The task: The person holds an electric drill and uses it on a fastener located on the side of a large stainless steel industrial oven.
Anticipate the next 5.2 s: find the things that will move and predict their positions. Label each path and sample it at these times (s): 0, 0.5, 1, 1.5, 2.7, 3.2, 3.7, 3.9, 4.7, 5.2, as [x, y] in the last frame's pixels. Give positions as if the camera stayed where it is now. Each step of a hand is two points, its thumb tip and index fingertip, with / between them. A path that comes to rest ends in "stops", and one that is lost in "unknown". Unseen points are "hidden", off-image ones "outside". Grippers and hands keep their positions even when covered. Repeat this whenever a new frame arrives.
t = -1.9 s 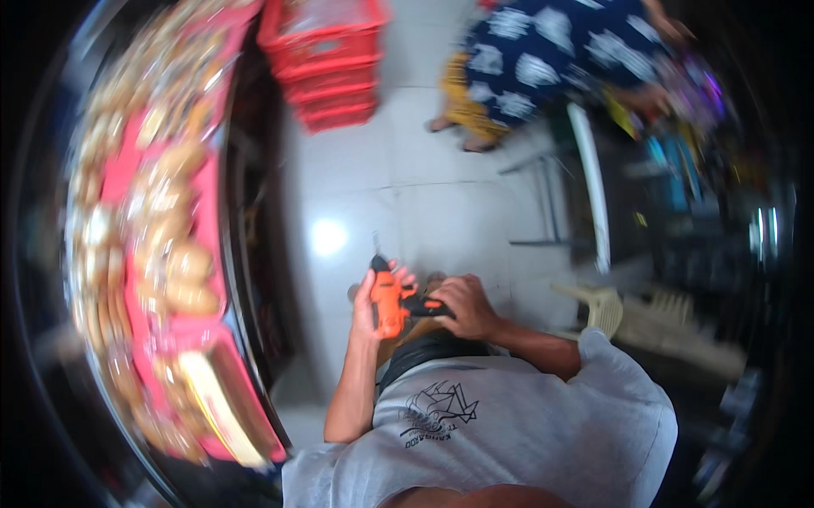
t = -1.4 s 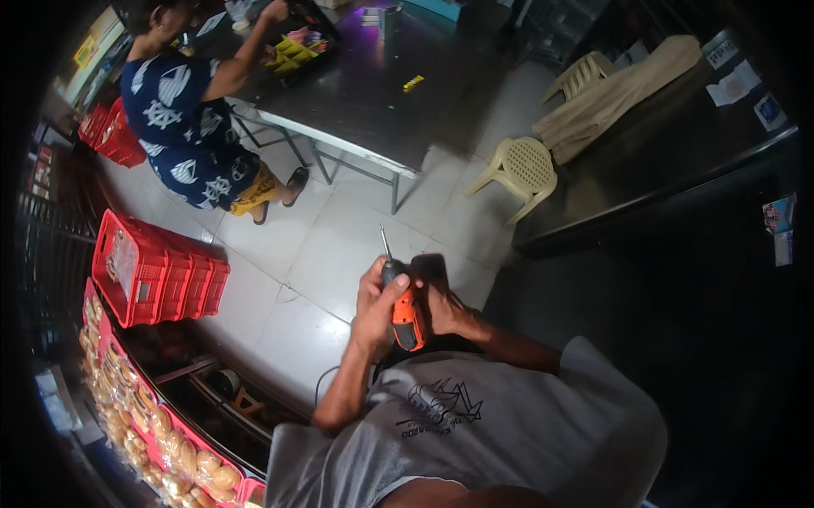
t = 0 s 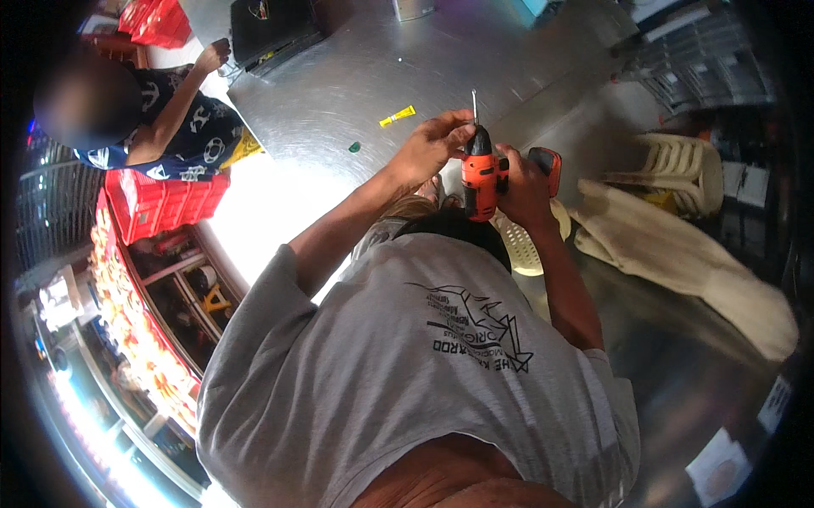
orange and black cordless drill: [481, 178] [517, 103] [549, 67] [570, 48] [573, 29] [573, 29] [565, 45] [548, 63] [531, 69] [543, 64]
small silver driver bit: [474, 104] [459, 55] [489, 39] outside hidden hidden hidden hidden hidden hidden
stainless steel refrigerator door: [693, 406] [693, 406] [693, 406] [693, 406] [693, 406] [693, 406] [693, 406] [693, 406] [651, 408] [694, 392]
long beige cloth: [687, 267] [687, 267] [687, 267] [687, 267] [687, 267] [687, 267] [687, 267] [687, 267] [688, 292] [712, 276]
left hand: [470, 124]/[476, 119] [462, 62]/[464, 70] [496, 46]/[488, 51] outside [614, 27]/[601, 19] [613, 68]/[599, 63] [646, 192]/[636, 211] [676, 216]/[669, 228] [727, 294]/[722, 307] [742, 260]/[750, 276]
right hand: [486, 183]/[504, 144] [534, 114]/[529, 85] [569, 68]/[559, 53] [585, 50]/[568, 34] outside [601, 25]/[588, 7] [564, 39]/[541, 34] [546, 56]/[520, 54] [535, 74]/[502, 60] [543, 71]/[509, 55]

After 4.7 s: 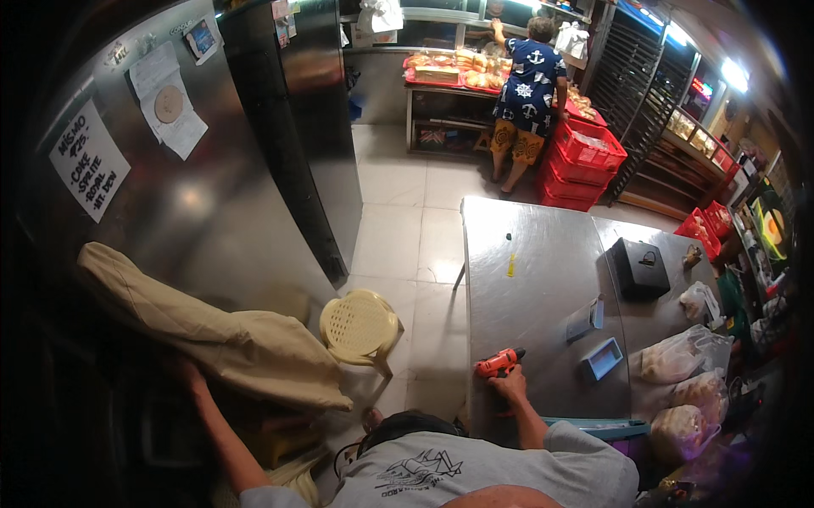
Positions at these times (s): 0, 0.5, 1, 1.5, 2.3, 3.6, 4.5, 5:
stainless steel refrigerator door: [203, 210] [197, 208] [259, 192] [309, 231] [329, 214] [316, 198] stops
long beige cloth: [216, 333] [225, 329] [372, 259] [403, 356] [408, 319] stops
left hand: [173, 343]/[167, 333] [203, 351]/[175, 344] [349, 332]/[303, 309] [402, 316]/[375, 278] outside [293, 327]/[286, 315] [223, 258]/[197, 236] [222, 267]/[199, 244]
right hand: [489, 381]/[513, 369] [489, 383]/[515, 372] [450, 311]/[471, 260] [372, 258]/[412, 206] [396, 225]/[417, 198] [429, 234]/[442, 220] stops

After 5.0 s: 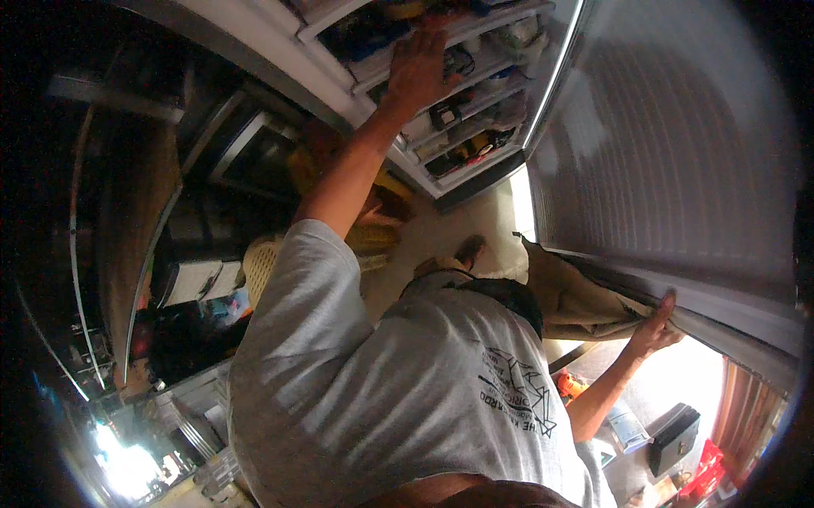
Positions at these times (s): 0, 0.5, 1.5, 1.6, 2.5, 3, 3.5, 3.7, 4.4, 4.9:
stainless steel refrigerator door: [661, 171] [665, 163] [660, 148] [661, 148] [666, 161] [659, 173] [645, 184] [640, 185] [649, 185] [639, 186]
left hand: [456, 73]/[445, 29] [448, 88]/[434, 39] [441, 93]/[420, 54] [441, 93]/[420, 53] [445, 50]/[441, 28] [414, 37]/[411, 29] [401, 7]/[404, 5] [401, 13]/[403, 10] [400, 15]/[401, 12] [394, 16]/[395, 14]

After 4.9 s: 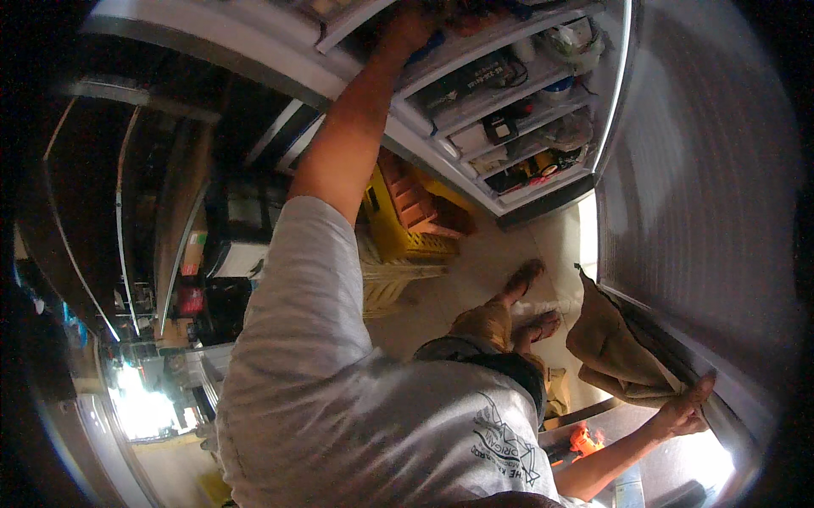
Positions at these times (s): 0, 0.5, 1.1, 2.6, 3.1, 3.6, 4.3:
stainless steel refrigerator door: [700, 222] [707, 215] [709, 213] [697, 233] [676, 245] [661, 220] [628, 176]
long beige cloth: [619, 352] [613, 354] [617, 353] [615, 355] [615, 347] [611, 379] [595, 450]
left hand: [437, 21]/[440, 18] [428, 28]/[429, 24] [449, 27]/[452, 23] [462, 16]/[462, 7] [507, 110]/[510, 98] [466, 65]/[464, 52] [500, 49]/[497, 39]
right hand: [712, 379]/[719, 370] [709, 374]/[722, 364] [711, 376]/[725, 368] [713, 380]/[721, 370] [709, 404]/[722, 401] unknown

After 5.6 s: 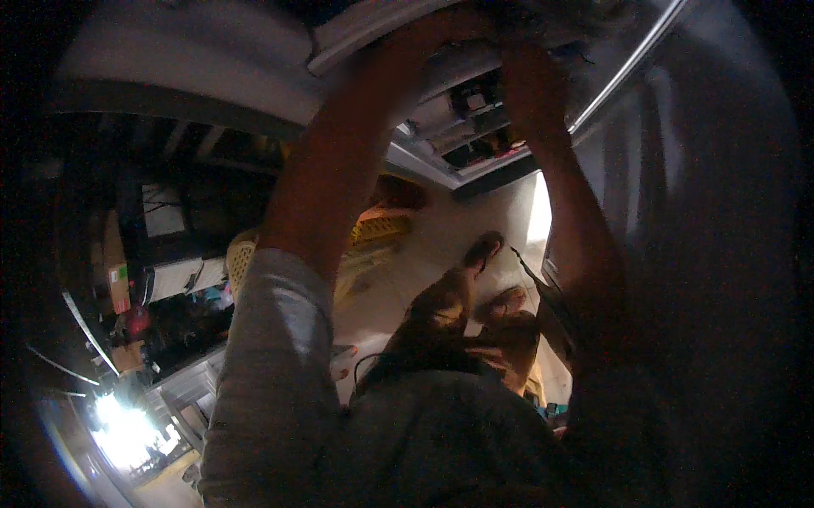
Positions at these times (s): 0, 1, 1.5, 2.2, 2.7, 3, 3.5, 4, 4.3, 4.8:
orange and black cordless drill: [573, 434] [573, 434] [573, 434] [547, 463] [519, 475] [534, 471] [596, 438] [679, 405] [710, 397] [745, 338]
large black twist drill bit: hidden [565, 372] [577, 462] [552, 360] [585, 474] [590, 467] [682, 385] [765, 341] [781, 343] [784, 318]
left hand: [512, 4]/outside [559, 384]/[581, 352] [567, 461]/[568, 456] [571, 359]/[559, 365] [561, 490]/[573, 473] [603, 470]/[590, 469] [701, 380]/[685, 393] [776, 326]/[771, 345] [789, 334]/[784, 349] [786, 327]/[772, 336]
right hand: [503, 62]/[506, 53] [559, 382]/[541, 366] [542, 465]/[561, 469] [526, 466]/[545, 464] [509, 479]/[534, 481] [526, 467]/[546, 472] [594, 428]/[610, 433] [685, 385]/[697, 385] [716, 378]/[725, 380] [752, 322]/[754, 329]

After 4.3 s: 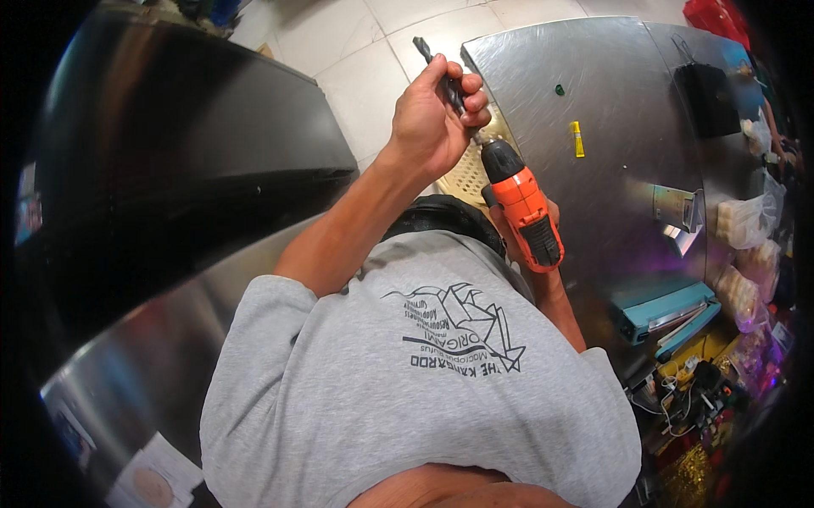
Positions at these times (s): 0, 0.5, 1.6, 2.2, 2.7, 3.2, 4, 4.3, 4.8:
orange and black cordless drill: [521, 206] [456, 131] outside outside outside outside hidden hidden hidden
large black twist drill bit: [449, 86] [431, 48] outside outside outside outside hidden hidden hidden
left hand: [438, 55]/[456, 75] [433, 59]/[464, 62] outside outside outside unknown
right hand: [490, 212]/[498, 193] [436, 137]/[449, 123] [404, 5]/outside outside outside outside unknown

